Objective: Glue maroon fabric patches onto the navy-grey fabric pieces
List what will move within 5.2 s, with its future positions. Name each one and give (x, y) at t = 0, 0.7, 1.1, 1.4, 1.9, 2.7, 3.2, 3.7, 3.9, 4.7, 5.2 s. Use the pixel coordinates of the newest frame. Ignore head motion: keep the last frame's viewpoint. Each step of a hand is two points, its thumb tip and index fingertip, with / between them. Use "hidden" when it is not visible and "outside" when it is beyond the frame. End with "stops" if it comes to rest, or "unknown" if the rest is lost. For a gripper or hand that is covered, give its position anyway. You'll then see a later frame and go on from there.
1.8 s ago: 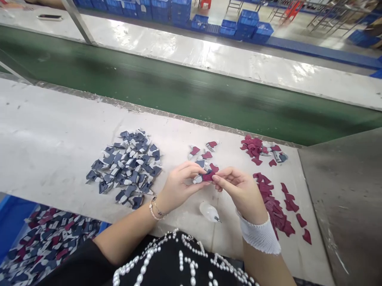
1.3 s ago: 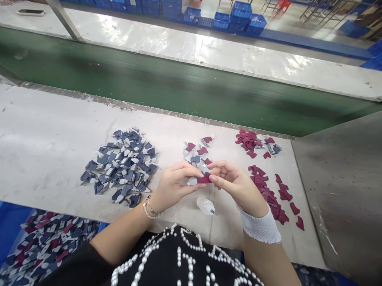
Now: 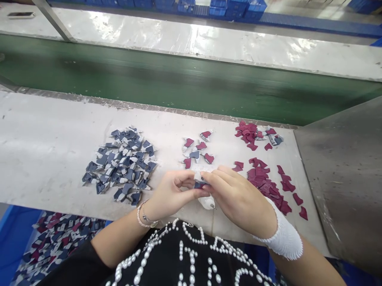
translucent plastic glue bottle: (207, 202) (207, 202) (207, 202) (207, 202) (222, 193) (266, 198) (265, 221) (257, 219) (258, 217) (257, 225) (260, 232)
navy-grey piece with maroon patch: (200, 182) (197, 186) (209, 160) (215, 158) stops
navy-grey fabric piece: hidden hidden (151, 167) (152, 165) (190, 179) (205, 182) (212, 193) stops
left hand: (209, 192)/(205, 189) (206, 195)/(202, 184) (158, 170)/(160, 160) (153, 167)/(155, 161) (192, 185)/(189, 169) (207, 195)/(202, 168) (214, 205)/(212, 178) (211, 208)/(211, 179) (208, 206)/(210, 177) stops
right hand: (207, 183)/(201, 183) (202, 188)/(196, 189) (216, 156)/(209, 154) (220, 186)/(214, 172) (226, 200)/(219, 179) (266, 211)/(248, 186) (233, 212)/(249, 205) (226, 210)/(238, 207) (225, 207)/(238, 203) (222, 214)/(237, 212) (225, 219)/(246, 223)

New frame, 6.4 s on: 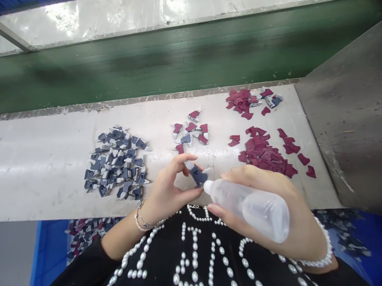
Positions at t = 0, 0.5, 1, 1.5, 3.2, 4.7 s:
translucent plastic glue bottle: (249, 207) (246, 212) (259, 205) (262, 200) hidden (209, 184)
navy-grey fabric piece: (198, 175) (194, 172) (196, 175) (196, 175) hidden (189, 160)
maroon fabric patch: (235, 140) (235, 140) (235, 140) (235, 140) hidden (191, 157)
right hand: (210, 204)/(231, 201) (212, 203)/(239, 206) (218, 198)/(235, 195) (222, 197)/(238, 191) (224, 146)/(226, 147) (196, 156)/(203, 155)

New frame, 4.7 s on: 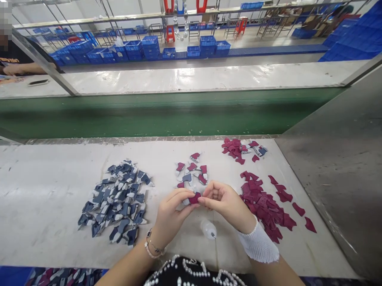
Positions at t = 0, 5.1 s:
navy-grey fabric piece: (191, 200) (196, 178)
maroon fabric patch: (195, 199) (196, 176)
right hand: (198, 197)/(203, 196) (217, 191)/(221, 192)

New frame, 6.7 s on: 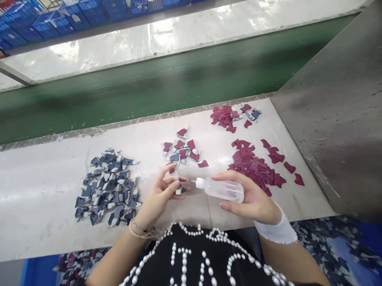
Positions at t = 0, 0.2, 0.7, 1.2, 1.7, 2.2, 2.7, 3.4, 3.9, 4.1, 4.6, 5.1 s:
translucent plastic glue bottle: (222, 190) (231, 191) (224, 198) (220, 205) (216, 208) (216, 209) (220, 216) (225, 220) (228, 208) (229, 208) (228, 207) (213, 198)
navy-grey fabric piece: (178, 186) (187, 186) (189, 190) (190, 191) (190, 191) (190, 190) (190, 191) (190, 192) (189, 191) (188, 191) (189, 193) hidden
left hand: (178, 180)/(176, 167) (196, 198)/(188, 170) (202, 199)/(187, 181) (200, 203)/(191, 185) (199, 203)/(190, 186) (194, 200)/(190, 184) (197, 201)/(189, 184) (197, 199)/(189, 184) (201, 200)/(188, 185) (203, 203)/(187, 184) (205, 208)/(189, 186) (182, 193)/(167, 179)
right hand: (219, 200)/(211, 181) (225, 203)/(219, 183) (211, 207)/(208, 187) (197, 205)/(206, 201) (196, 205)/(206, 204) (195, 208)/(202, 204) (198, 216)/(210, 215) (203, 220)/(214, 216) (205, 212)/(214, 207) (206, 210)/(217, 208) (205, 213)/(216, 207) (211, 205)/(210, 190)

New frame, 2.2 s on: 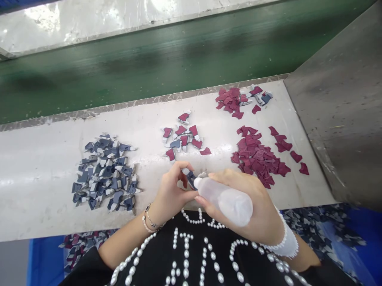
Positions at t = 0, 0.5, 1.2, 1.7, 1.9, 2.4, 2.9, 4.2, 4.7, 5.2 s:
translucent plastic glue bottle: (226, 200) (230, 207) (236, 212) (242, 199) (242, 200) (242, 199) (220, 187) (199, 195) stops
maroon fabric patch: (205, 152) (205, 152) (205, 152) (205, 152) (205, 152) (205, 152) (205, 152) (193, 167) (192, 169) (194, 175)
navy-grey fabric piece: (192, 178) (192, 179) (192, 180) (191, 179) (190, 179) (191, 180) hidden (189, 164) (191, 167) (193, 169)
left hand: (196, 188)/(192, 172) (199, 189)/(191, 171) (199, 186)/(191, 172) (203, 188)/(190, 172) (206, 191)/(189, 172) (208, 196)/(191, 174) (184, 180)/(168, 166) (191, 173)/(186, 165) (194, 175)/(191, 168) (195, 182)/(192, 174)
right hand: (200, 197)/(208, 194) (203, 206)/(216, 205) (208, 209)/(220, 205) (210, 201)/(221, 197) (212, 200)/(225, 198) (211, 203)/(223, 197) (215, 193)/(215, 179) (196, 168)/(203, 168) (195, 168)/(204, 166) (198, 169)/(192, 171)

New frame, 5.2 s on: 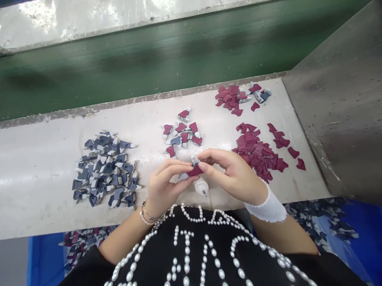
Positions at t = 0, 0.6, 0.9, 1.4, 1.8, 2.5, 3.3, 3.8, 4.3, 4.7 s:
translucent plastic glue bottle: (201, 187) (201, 187) (201, 187) (201, 187) (201, 187) (201, 187) (201, 187) (208, 179) (218, 168) (207, 170)
maroon fabric patch: (195, 171) (196, 174) (192, 170) (191, 181) hidden hidden (197, 142) stops
navy-grey fabric piece: (193, 165) (196, 168) (190, 168) (191, 175) (194, 178) (193, 175) (197, 143) stops
navy-grey fabric piece: hidden hidden hidden hidden hidden hidden (115, 158) (134, 157) (159, 156) (178, 168)
left hand: (196, 177)/(193, 168) (197, 179)/(196, 171) (195, 176)/(190, 163) (199, 184)/(197, 174) (199, 186)/(198, 179) (197, 185)/(203, 176) (129, 155)/(126, 152) (134, 178)/(134, 170) (171, 161)/(162, 148) (192, 173)/(180, 162)
right hand: (199, 164)/(193, 166) (201, 166)/(199, 170) (200, 171)/(190, 165) (202, 178)/(188, 174) (199, 184)/(192, 182) (200, 182)/(190, 179) (202, 150)/(207, 152) unknown

